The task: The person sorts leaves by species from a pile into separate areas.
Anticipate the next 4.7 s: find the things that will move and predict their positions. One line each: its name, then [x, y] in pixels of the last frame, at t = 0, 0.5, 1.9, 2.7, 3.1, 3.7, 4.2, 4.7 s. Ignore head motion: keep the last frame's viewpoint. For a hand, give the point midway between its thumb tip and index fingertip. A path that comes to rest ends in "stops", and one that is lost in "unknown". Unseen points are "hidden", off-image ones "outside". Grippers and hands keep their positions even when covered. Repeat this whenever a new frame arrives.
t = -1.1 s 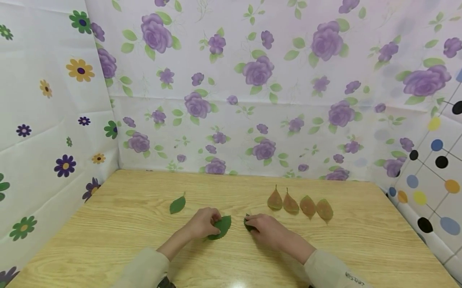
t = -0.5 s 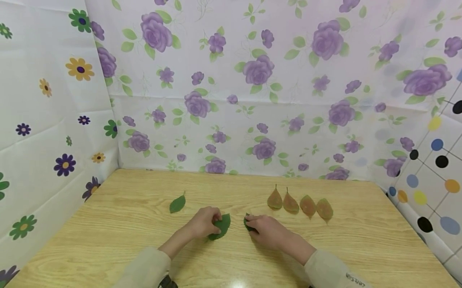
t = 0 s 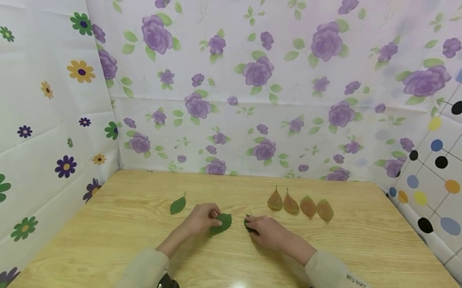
green leaf: [222, 222] [204, 203] [192, 205] stops
green leaf: [249, 225] [249, 225] [253, 224] [256, 225] [255, 225] [246, 213] [224, 201] [209, 203]
left hand: [219, 218] [200, 200] [187, 202] stops
right hand: [244, 226] [245, 226] [248, 224] [249, 223] [250, 221] [242, 204] [222, 195] [209, 197]

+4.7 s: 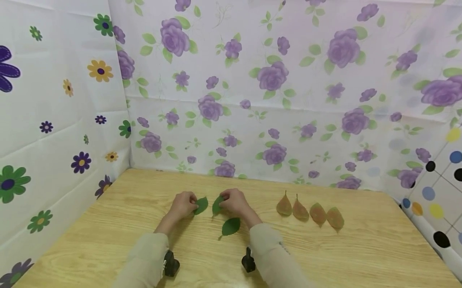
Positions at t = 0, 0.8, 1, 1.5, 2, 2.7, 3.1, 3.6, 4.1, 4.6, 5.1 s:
green leaf: [231, 226] [231, 226] [231, 226] [231, 226] [231, 226] [231, 227] [231, 227] [230, 218] [231, 205] stops
right hand: [218, 198] [213, 202] [212, 202] [216, 202] [227, 213] [231, 219] [233, 222] [235, 215] [233, 198] [228, 197] [228, 199]

